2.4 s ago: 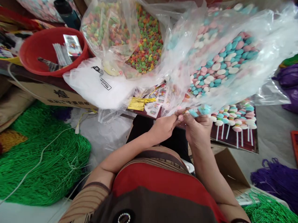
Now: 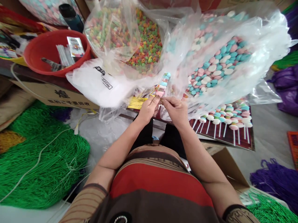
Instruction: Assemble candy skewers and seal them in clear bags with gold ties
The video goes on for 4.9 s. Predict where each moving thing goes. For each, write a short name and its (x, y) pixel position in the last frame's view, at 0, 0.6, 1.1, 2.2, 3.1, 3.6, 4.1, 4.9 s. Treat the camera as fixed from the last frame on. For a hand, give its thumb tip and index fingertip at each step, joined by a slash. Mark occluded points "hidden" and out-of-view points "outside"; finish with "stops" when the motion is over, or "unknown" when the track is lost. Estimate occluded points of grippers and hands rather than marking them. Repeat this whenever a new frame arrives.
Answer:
candy skewer in clear printed bag: (162, 85) (177, 102) (169, 87) (158, 121) (187, 117) (245, 172) hidden hidden
gold twist tie: (159, 98) (167, 112) (162, 98) hidden (184, 125) (222, 163) hidden hidden
left hand: (162, 93)/(158, 104) (172, 109)/(164, 117) (163, 99)/(158, 107) (150, 89)/(156, 111) (183, 124)/(181, 120) (202, 144)/(221, 150) (158, 105)/(163, 103) (154, 100)/(156, 100)
right hand: (161, 99)/(159, 101) (168, 113)/(164, 109) (163, 96)/(162, 102) (170, 108)/(167, 109) (194, 131)/(192, 131) (232, 169)/(221, 158) (230, 170)/(226, 167) (209, 123)/(210, 129)

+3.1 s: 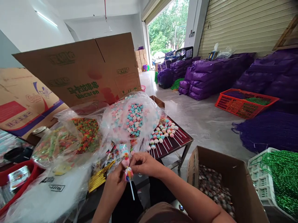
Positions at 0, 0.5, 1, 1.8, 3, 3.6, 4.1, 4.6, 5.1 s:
candy skewer in clear printed bag: (126, 162) (179, 167) hidden hidden hidden hidden hidden hidden hidden
pastel candy skewer: hidden hidden hidden (157, 140) (129, 144) (134, 145) (135, 144) (138, 152) (139, 157)
small clear printed bag: hidden hidden hidden (118, 159) (131, 160) (132, 163) (132, 163) (123, 164) (124, 165)
gold twist tie: (128, 170) (168, 174) hidden hidden hidden hidden hidden hidden hidden
left hand: (131, 168)/(132, 165) (149, 172)/(160, 165) (111, 169)/(115, 163) (114, 164)/(116, 162) (124, 167)/(130, 166) (123, 164)/(124, 175) (119, 163)/(123, 171) (105, 166)/(111, 176) (108, 166)/(112, 176)
right hand: (127, 171)/(132, 169) (170, 173)/(169, 170) (207, 169)/(206, 169) (158, 148)/(162, 151) (127, 154)/(136, 155) (129, 160)/(136, 160) (128, 156)/(137, 161) (142, 161)/(146, 167) (146, 159)/(148, 165)

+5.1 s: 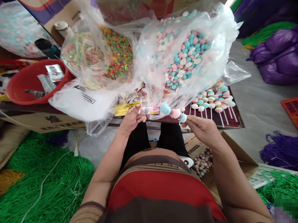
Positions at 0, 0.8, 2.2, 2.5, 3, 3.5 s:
pastel candy skewer: (174, 113) (179, 113) (186, 100) (193, 95) (177, 99) (174, 116)
small clear printed bag: (149, 110) (151, 111) (158, 114) (161, 114) (152, 110) (152, 110)
left hand: (139, 105)/(138, 115) (141, 104)/(138, 115) (149, 109)/(147, 114) (156, 112)/(155, 114) (140, 103)/(140, 114) (141, 104)/(142, 112)
right hand: (184, 120)/(182, 125) (190, 118)/(188, 122) (182, 117)/(179, 115) (169, 111)/(173, 116) (177, 116)/(175, 118) (187, 123)/(185, 129)

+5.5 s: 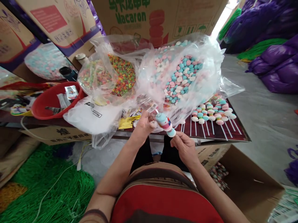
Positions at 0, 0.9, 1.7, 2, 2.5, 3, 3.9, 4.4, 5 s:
pastel candy skewer: (165, 124) (161, 117) (155, 111) (161, 108) (158, 111) (154, 112) (165, 125) (166, 126) (162, 127)
small clear printed bag: (153, 110) (157, 113) (154, 110) (161, 108) (158, 111) (154, 112) (165, 125) (166, 126) (162, 127)
left hand: (157, 123)/(159, 115) (158, 129)/(165, 115) (166, 123)/(168, 123) (165, 126)/(158, 133) (161, 127)/(160, 132) (162, 122)/(162, 128) (168, 136)/(164, 142) (168, 137)/(163, 142) (165, 136)/(161, 141)
right hand: (172, 134)/(168, 135) (168, 134)/(164, 134) (166, 133)/(164, 137) (166, 134)/(164, 128) (166, 134)/(161, 123) (161, 137)/(159, 137) (167, 125)/(167, 116) (168, 122)/(167, 114) (164, 123)/(165, 120)

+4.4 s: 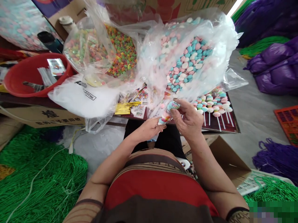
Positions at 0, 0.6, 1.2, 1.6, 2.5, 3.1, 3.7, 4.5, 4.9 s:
pastel candy skewer: (168, 113) (163, 114) (165, 110) (165, 104) (148, 108) (152, 99) (150, 100) (165, 109) (135, 99)
small clear printed bag: (168, 113) (163, 114) (165, 110) (165, 104) (148, 108) (152, 99) (150, 100) (165, 109) (135, 99)
left hand: (168, 124)/(162, 130) (165, 124)/(160, 128) (162, 120)/(161, 128) (163, 116)/(159, 124) (151, 97)/(154, 102) (159, 114)/(154, 120) (159, 109)/(159, 116) (162, 119)/(161, 125) (136, 109)/(134, 115)
right hand: (171, 109)/(171, 100) (166, 109)/(167, 107) (172, 102)/(172, 90) (156, 112)/(151, 109) (154, 126)/(152, 130) (157, 124)/(153, 126) (154, 127)/(153, 134) (157, 116)/(160, 108) (139, 104)/(138, 105)

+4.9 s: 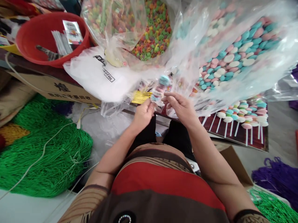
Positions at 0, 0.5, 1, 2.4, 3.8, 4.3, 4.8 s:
pastel candy skewer: (160, 90) (136, 82) (143, 81) (172, 87) (177, 87) (181, 88) (186, 83)
small clear printed bag: (160, 90) (136, 81) (143, 79) (173, 86) (177, 86) (181, 86) (186, 81)
gold twist tie: hidden (150, 94) (168, 88) (169, 102) (170, 101) (173, 102) (181, 100)
left hand: (159, 101)/(155, 108) (141, 88)/(142, 96) (149, 89)/(148, 97) (170, 96)/(166, 106) (170, 98)/(169, 98) (173, 98)/(173, 98) (184, 92)/(180, 85)
right hand: (165, 97)/(161, 97) (157, 93)/(153, 95) (170, 91)/(170, 94) (172, 103)/(169, 105) (172, 101)/(171, 105) (174, 100)/(174, 108) (180, 102)/(180, 109)

